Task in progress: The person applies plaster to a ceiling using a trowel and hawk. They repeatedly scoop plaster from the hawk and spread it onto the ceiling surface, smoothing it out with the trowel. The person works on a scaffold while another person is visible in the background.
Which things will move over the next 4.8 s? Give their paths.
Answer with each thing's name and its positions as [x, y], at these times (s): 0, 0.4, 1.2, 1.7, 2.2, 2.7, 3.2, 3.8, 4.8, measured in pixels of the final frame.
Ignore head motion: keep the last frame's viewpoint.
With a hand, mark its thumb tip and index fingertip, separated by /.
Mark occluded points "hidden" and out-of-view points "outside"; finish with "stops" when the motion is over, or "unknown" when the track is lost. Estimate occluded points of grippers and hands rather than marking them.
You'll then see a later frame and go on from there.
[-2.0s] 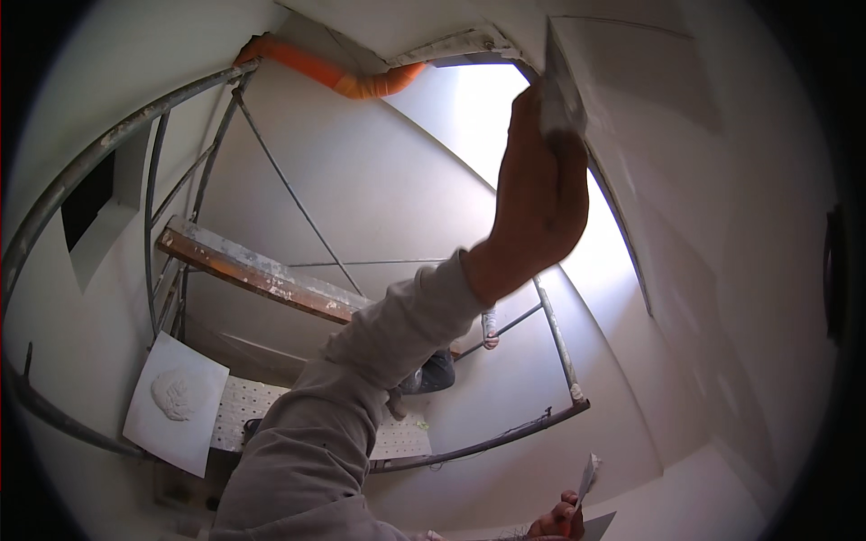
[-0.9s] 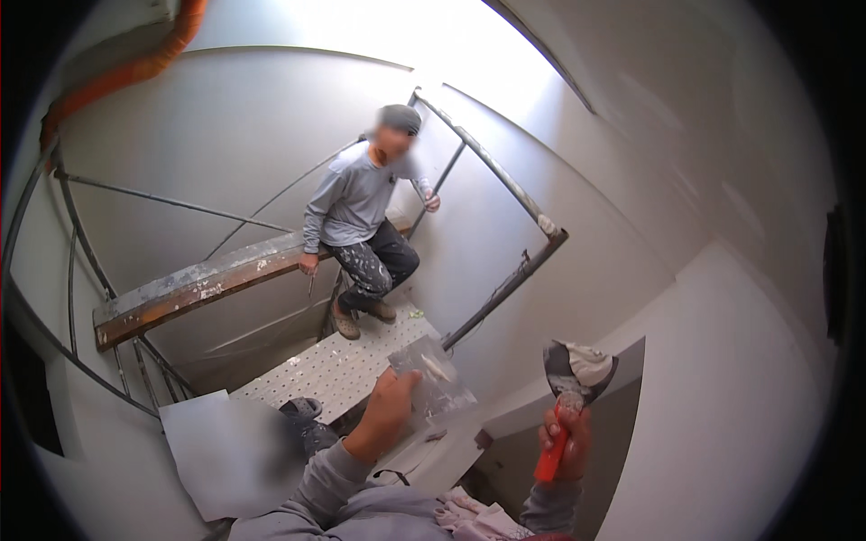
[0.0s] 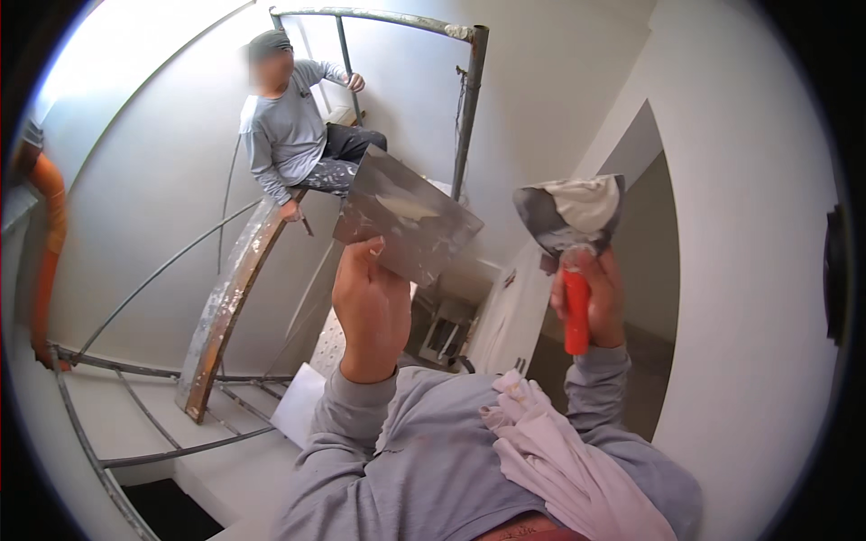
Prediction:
flat rectangular steel scraper: [407, 216] [450, 244] [469, 237] [428, 206] [510, 274] [473, 243] [422, 224] [455, 246] [176, 2]
putty knife with red handle: [575, 254] [516, 296] [547, 259] [523, 263] [531, 262] [532, 266] [519, 272] [553, 251] [554, 244]
left hand: [378, 240]/[392, 225] [422, 283]/[443, 255] [444, 245]/[457, 253] [431, 231]/[436, 217] [494, 284]/[505, 264] [439, 263]/[467, 232] [417, 245]/[424, 230] [420, 236]/[430, 231] [156, 59]/[176, 34]
right hand: [574, 258]/[565, 243] [529, 293]/[510, 273] [530, 279]/[524, 263] [522, 274]/[519, 251] [517, 276]/[517, 269] [527, 277]/[516, 267] [531, 276]/[517, 273] [542, 253]/[532, 242] [544, 252]/[538, 254]

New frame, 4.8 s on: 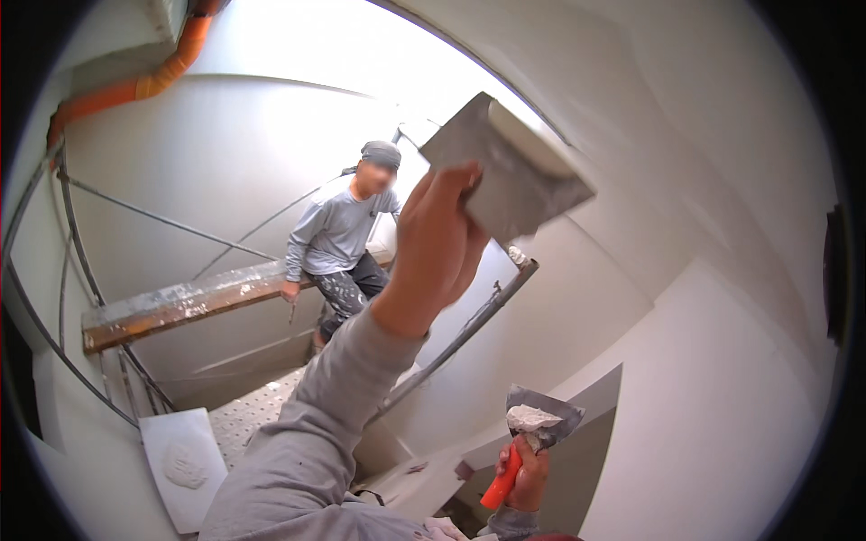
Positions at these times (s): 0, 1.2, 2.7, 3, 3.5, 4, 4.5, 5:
flat rectangular steel scraper: [507, 168] [501, 91] outside hidden [97, 404] [536, 376] [541, 78] hidden
putty knife with red handle: [529, 438] [523, 444] [509, 430] [509, 425] [523, 443] [632, 463] [626, 466] [596, 439]
left hand: [469, 180]/[482, 178] [480, 90]/[495, 84] unknown
right hand: [520, 441]/[514, 441] [521, 438]/[517, 438] [505, 432]/[503, 422] [505, 427]/[500, 420] [535, 425]/[515, 434] [632, 462]/[629, 448] [627, 476]/[628, 449] [600, 432]/[592, 420]

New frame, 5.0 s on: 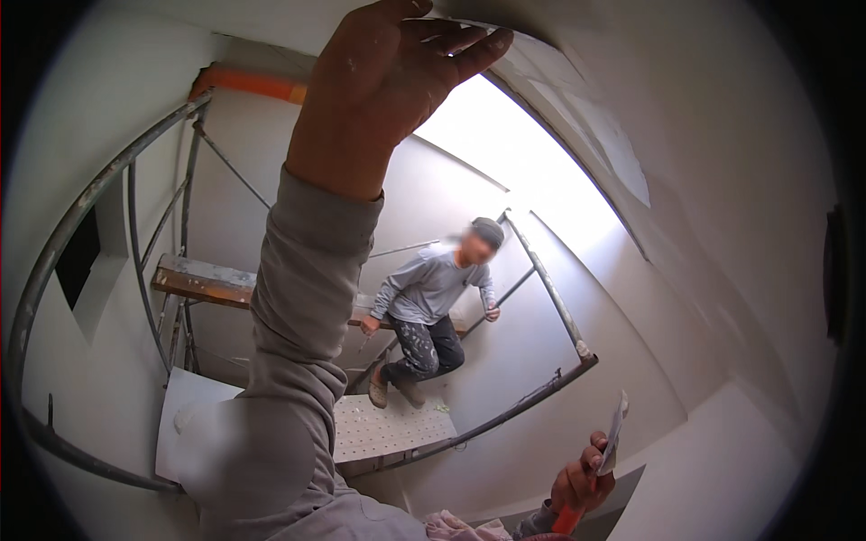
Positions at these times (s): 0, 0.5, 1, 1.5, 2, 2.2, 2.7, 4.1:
flat rectangular steel scraper: [463, 23] [525, 298] [529, 434] [504, 401] [517, 434] [505, 430] [488, 431] [473, 427]
putty knife with red handle: [604, 463] [575, 438] [537, 488] [561, 434] [559, 450] [564, 437] [530, 426] [519, 462]
left hand: outside [180, 5]/outside [486, 441]/[526, 421] [486, 386]/[497, 390] [504, 418]/[517, 431] [492, 420]/[509, 431] [482, 421]/[500, 429] [457, 420]/[465, 418]
right hand: [608, 459]/[603, 442] [578, 438]/[568, 424] [542, 467]/[523, 466] [552, 435]/[558, 421] [547, 450]/[563, 427] [555, 449]/[571, 417] [531, 445]/[527, 399] [527, 466]/[518, 470]

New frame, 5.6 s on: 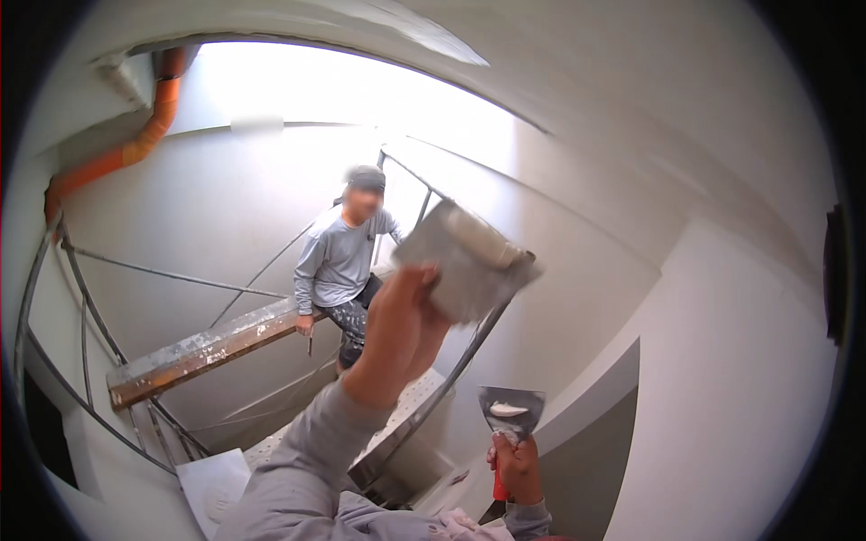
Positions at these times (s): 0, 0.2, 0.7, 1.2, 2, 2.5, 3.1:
flat rectangular steel scraper: [468, 261] [449, 117] [482, 78] hidden [481, 437] [471, 133] outside
putty knife with red handle: [509, 433] [521, 421] [507, 409] [486, 407] [513, 453] [610, 430] [566, 415]
left hand: [422, 268]/[442, 260] [419, 127]/[442, 110] [443, 73]/[475, 56] unknown
right hand: [496, 436]/[495, 433] [509, 421]/[506, 428] [494, 414]/[492, 416] [477, 414]/[473, 408] [526, 427]/[506, 430] [615, 432]/[605, 423] [577, 406]/[559, 417]

